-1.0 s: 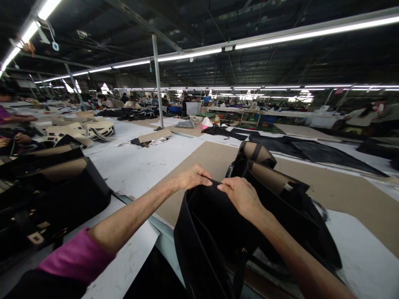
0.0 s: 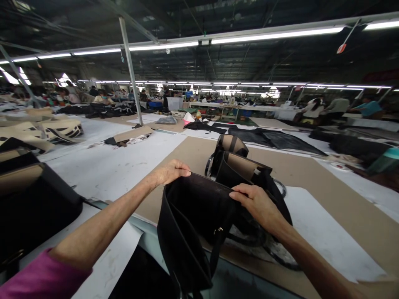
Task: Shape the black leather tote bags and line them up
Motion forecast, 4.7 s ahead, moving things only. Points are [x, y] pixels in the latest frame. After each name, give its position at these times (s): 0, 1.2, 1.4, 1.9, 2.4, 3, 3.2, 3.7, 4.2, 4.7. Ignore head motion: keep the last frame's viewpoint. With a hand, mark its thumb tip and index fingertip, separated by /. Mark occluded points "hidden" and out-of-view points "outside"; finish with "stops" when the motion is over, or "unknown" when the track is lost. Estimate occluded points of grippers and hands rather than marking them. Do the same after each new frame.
black leather tote bag: [196, 223] [192, 230] [192, 227] [179, 231] [187, 231] [188, 228] [188, 226] [193, 225] [192, 225] [192, 221]
left hand: [189, 175]/[189, 177] [175, 179]/[178, 174] [143, 190]/[147, 189] [139, 223]/[144, 212] [139, 214]/[147, 208] [143, 198]/[151, 194] [145, 196]/[153, 192] [158, 203]/[174, 185] [176, 192]/[174, 186] [179, 186]/[182, 185]
right hand: [233, 193]/[232, 200] [168, 186]/[169, 186] [181, 169]/[187, 173] [207, 181]/[215, 187] [215, 184]/[217, 181] [214, 185]/[223, 189] [214, 185]/[222, 189] [216, 185]/[226, 189] [217, 183]/[224, 188] [216, 183]/[228, 189]

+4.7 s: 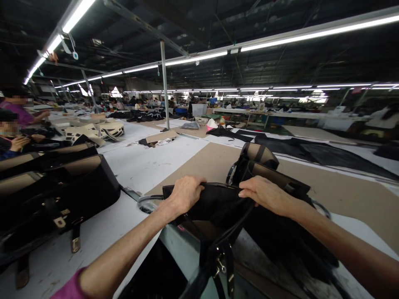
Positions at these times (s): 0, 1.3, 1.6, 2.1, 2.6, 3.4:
black leather tote bag: [213, 224] [212, 228] [212, 228] [221, 223] [224, 224] [210, 224]
left hand: [202, 189]/[205, 188] [222, 186]/[222, 188] [222, 187]/[223, 187] [216, 180]/[214, 184] [219, 182]/[217, 185] [174, 193]/[175, 204]
right hand: [240, 191]/[253, 200] [234, 195]/[237, 193] [229, 189]/[232, 192] [227, 174]/[235, 186] [237, 185]/[242, 192] [217, 177]/[221, 184]

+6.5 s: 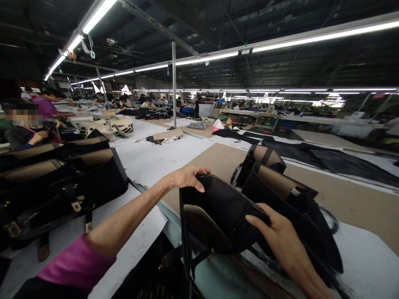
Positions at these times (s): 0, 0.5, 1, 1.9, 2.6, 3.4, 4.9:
black leather tote bag: [217, 220] [208, 219] [206, 217] [207, 217] [207, 219] [209, 219] [207, 226]
left hand: [203, 192]/[212, 175] [193, 188]/[203, 184] [194, 185]/[202, 183] [200, 187]/[204, 184] [200, 184]/[204, 184] [199, 182]/[207, 175] [214, 193]/[212, 198]
right hand: [250, 215]/[248, 213] [250, 202]/[245, 198] [249, 195]/[244, 191] [245, 196]/[242, 193] [243, 194]/[241, 195] [242, 195]/[241, 197] [243, 203]/[241, 205]

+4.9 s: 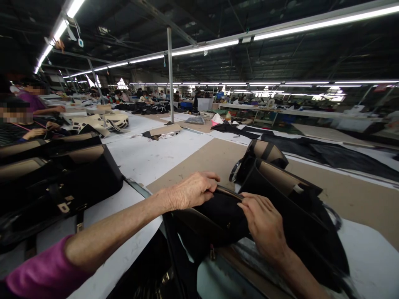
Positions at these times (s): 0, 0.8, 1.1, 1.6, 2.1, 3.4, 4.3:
left hand: [211, 194]/[209, 200] [213, 184]/[215, 187] [212, 184]/[213, 186] [217, 185]/[224, 184] [225, 186]/[221, 191] [224, 188]/[227, 190] [226, 190]/[229, 193]
right hand: [244, 205]/[241, 207] [244, 197]/[239, 189] [231, 198]/[235, 186] [235, 192]/[234, 189] [248, 204]/[250, 194] [249, 197]/[245, 194] [244, 198]/[244, 204]

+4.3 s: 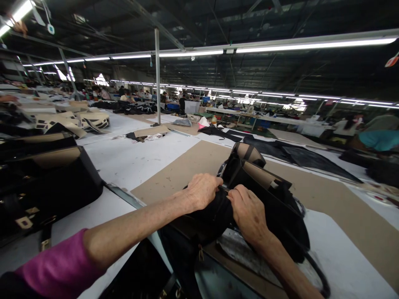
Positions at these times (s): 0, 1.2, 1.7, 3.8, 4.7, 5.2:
black leather tote bag: [195, 228] [199, 226] [198, 227] [210, 236] [205, 230] [203, 223]
left hand: [214, 189]/[216, 192] [226, 190]/[220, 194] [225, 191]/[220, 195] [165, 220]/[165, 202] [168, 209]/[170, 204] [170, 191]/[172, 174]
right hand: [230, 196]/[231, 201] [236, 191]/[234, 184] [236, 196]/[233, 192] [240, 199]/[240, 201] [223, 195]/[220, 174] [213, 189]/[211, 189]

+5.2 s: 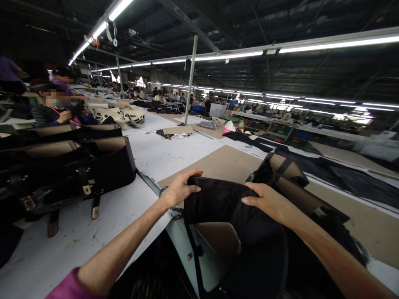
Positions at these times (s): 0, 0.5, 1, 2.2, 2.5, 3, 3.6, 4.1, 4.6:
left hand: [199, 191]/[203, 175] [204, 189]/[206, 186] [207, 189]/[209, 189] [223, 197]/[224, 198] [220, 199]/[221, 201] [218, 184]/[219, 188] [218, 182]/[218, 185] [218, 181]/[218, 181] [219, 184]/[223, 181]
right hand: [245, 200]/[242, 199] [245, 198]/[242, 197] [243, 194]/[241, 193] [243, 193]/[242, 189] [243, 194]/[244, 195] [246, 190]/[245, 193] [248, 187]/[249, 194] [246, 188]/[244, 190] [243, 183]/[248, 193]

